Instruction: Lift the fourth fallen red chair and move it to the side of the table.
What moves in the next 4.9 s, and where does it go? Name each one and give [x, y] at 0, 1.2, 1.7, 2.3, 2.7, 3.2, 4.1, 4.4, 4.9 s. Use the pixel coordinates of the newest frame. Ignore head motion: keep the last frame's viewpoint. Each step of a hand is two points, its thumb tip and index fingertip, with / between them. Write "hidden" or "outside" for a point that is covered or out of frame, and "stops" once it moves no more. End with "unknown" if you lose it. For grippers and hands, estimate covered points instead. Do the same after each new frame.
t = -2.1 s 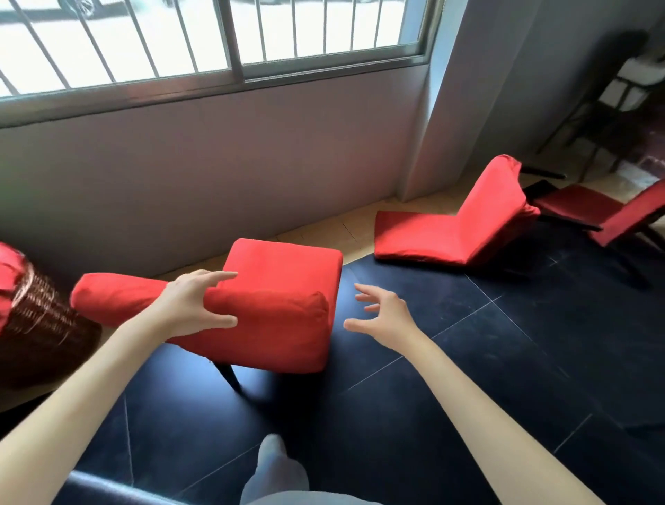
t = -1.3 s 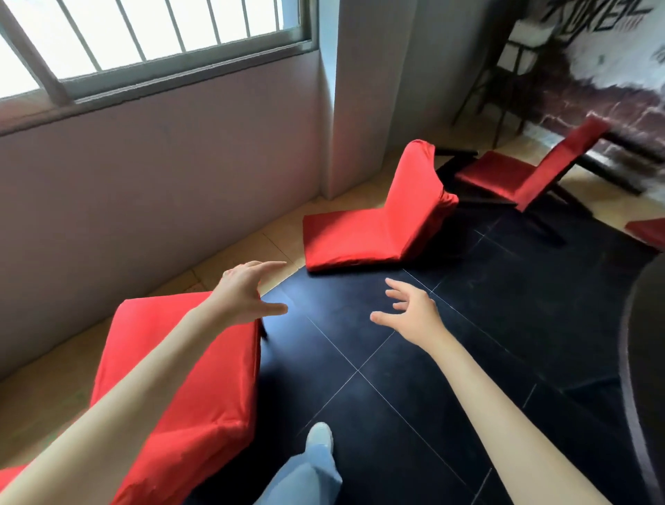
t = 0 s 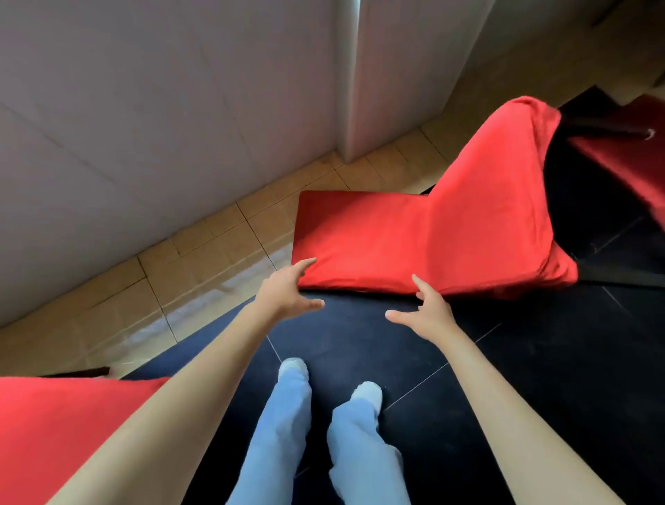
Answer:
red fabric-covered chair: [442, 234] [416, 247] [417, 247] [415, 249] [412, 263] [398, 289] [388, 304] [391, 296] [390, 273]
left hand: [322, 301]/[314, 255] [342, 273]/[319, 270] [344, 272]/[319, 271] [344, 276]/[319, 273] [337, 291]/[311, 292] [313, 311]/[283, 313] [292, 320]/[260, 319] [298, 315]/[257, 311] [301, 291]/[266, 288]
right hand: [385, 313]/[413, 274] [377, 275]/[406, 275] [379, 275]/[407, 277] [380, 278]/[408, 279] [377, 293]/[408, 293] [359, 314]/[394, 316] [337, 328]/[376, 332] [336, 328]/[378, 321] [338, 300]/[374, 292]

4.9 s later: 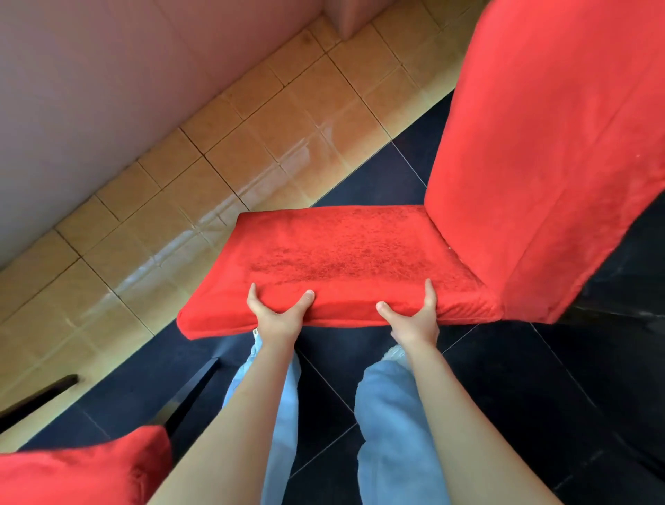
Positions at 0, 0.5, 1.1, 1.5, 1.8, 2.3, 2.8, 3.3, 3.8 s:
red fabric-covered chair: [457, 255] [477, 221] [478, 179] [477, 170] [472, 173] [461, 171] [423, 183] [413, 187] [419, 191]
left hand: [314, 291]/[256, 284] [311, 240]/[247, 243] [310, 204]/[249, 207] [312, 194]/[248, 201] [312, 191]/[246, 197] [278, 230]/[234, 203] [227, 270]/[215, 208] [223, 264]/[217, 211] [226, 256]/[217, 220]
right hand: [374, 302]/[425, 277] [381, 262]/[427, 243] [383, 221]/[420, 208] [380, 210]/[415, 200] [378, 206]/[416, 196] [346, 221]/[402, 161] [278, 257]/[275, 192] [280, 252]/[274, 191] [282, 247]/[279, 197]

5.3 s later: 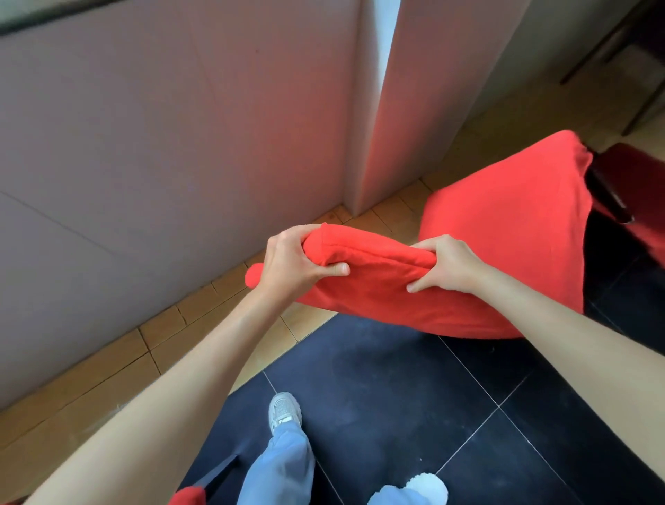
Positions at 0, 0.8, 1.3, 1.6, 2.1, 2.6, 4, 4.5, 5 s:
red fabric-covered chair: [457, 302] [600, 341] outside outside outside outside outside outside outside
left hand: [351, 266]/[334, 233] [601, 316]/[518, 253] outside outside outside outside outside outside outside
right hand: [405, 291]/[398, 256] [554, 323]/[534, 262] outside outside outside outside outside outside outside

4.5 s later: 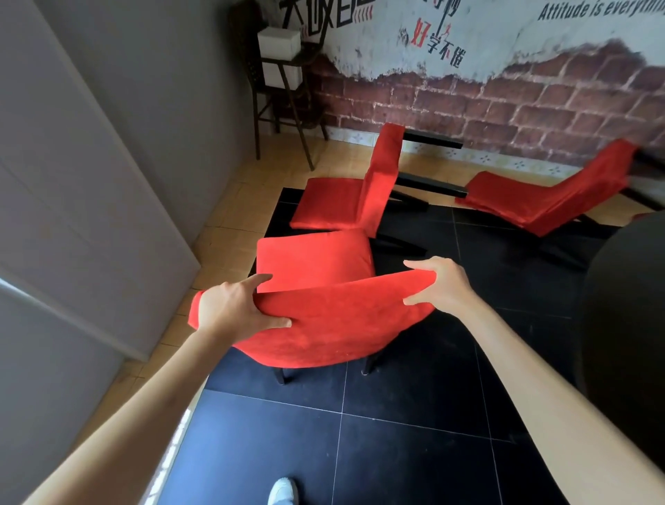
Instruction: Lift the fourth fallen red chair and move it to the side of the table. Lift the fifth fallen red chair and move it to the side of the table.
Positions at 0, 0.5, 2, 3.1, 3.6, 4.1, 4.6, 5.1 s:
red fabric-covered chair: [327, 305] [314, 303] [309, 324] [309, 324] [309, 324] [309, 324] [309, 324] hidden
left hand: [294, 320]/[270, 272] [289, 312]/[271, 245] [407, 171]/[380, 140] [378, 111]/[352, 96] [349, 97]/[328, 84] [335, 109]/[315, 98] [312, 144]/[303, 133] [315, 201]/[307, 193]
right hand: [400, 304]/[403, 262] [403, 305]/[407, 263] [467, 159]/[463, 135] [408, 107]/[407, 87] [379, 99]/[381, 82] [361, 110]/[365, 98] [333, 146]/[346, 137] [333, 206]/[346, 203]

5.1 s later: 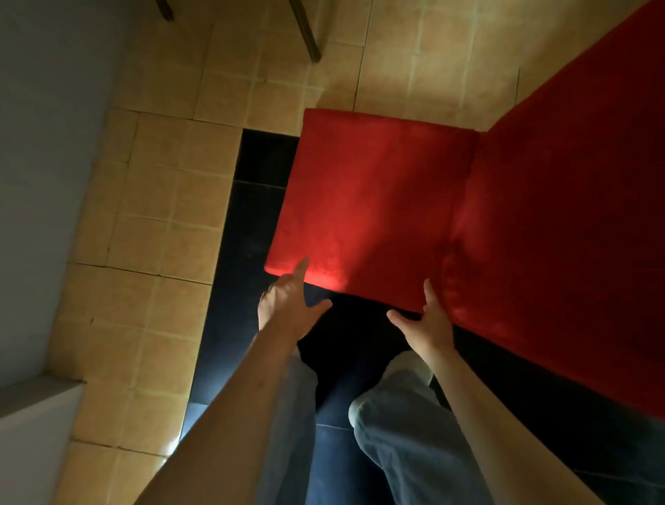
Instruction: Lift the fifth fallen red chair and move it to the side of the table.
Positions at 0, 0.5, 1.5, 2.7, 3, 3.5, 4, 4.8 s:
red fabric-covered chair: [457, 229] [457, 229] [439, 223] [450, 233] [467, 241] [490, 235] [510, 201] [532, 143]
left hand: [329, 299]/[303, 251] [330, 297]/[308, 271] [338, 261]/[301, 273] [339, 264]/[320, 271] [347, 278]/[307, 295] [355, 272]/[292, 310] [361, 226]/[279, 261] [367, 189]/[272, 216]
right hand: [386, 311]/[425, 279] [389, 291]/[429, 285] [380, 269]/[423, 308] [388, 273]/[443, 313] [406, 281]/[468, 326] [427, 268]/[507, 306] [437, 209]/[542, 228] [440, 165]/[554, 167]

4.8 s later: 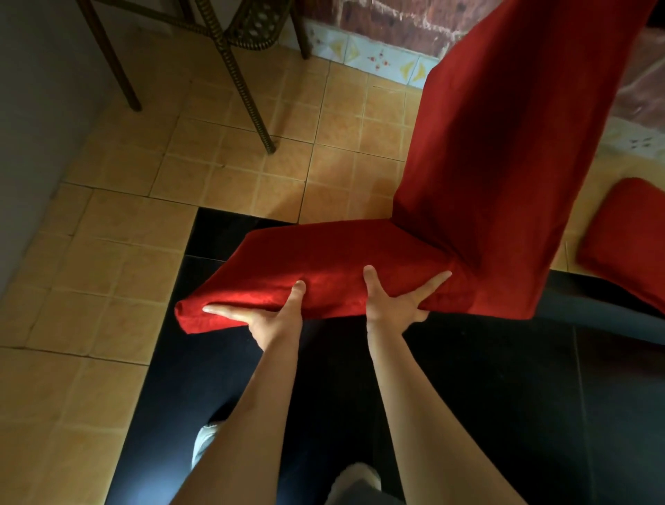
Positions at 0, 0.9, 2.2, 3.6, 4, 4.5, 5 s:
red fabric-covered chair: [431, 250] [430, 187] [434, 118] [404, 120] [405, 116] [416, 125] [413, 119]
left hand: [300, 283]/[209, 308] [305, 228]/[228, 258] [285, 184]/[200, 150] [248, 209]/[236, 159] [246, 201]/[238, 160] [232, 206]/[229, 169] [223, 201]/[218, 163]
right hand: [361, 264]/[449, 270] [362, 218]/[449, 213] [355, 160]/[413, 118] [295, 205]/[298, 156] [291, 197]/[302, 157] [283, 199]/[300, 160] [273, 195]/[293, 157]

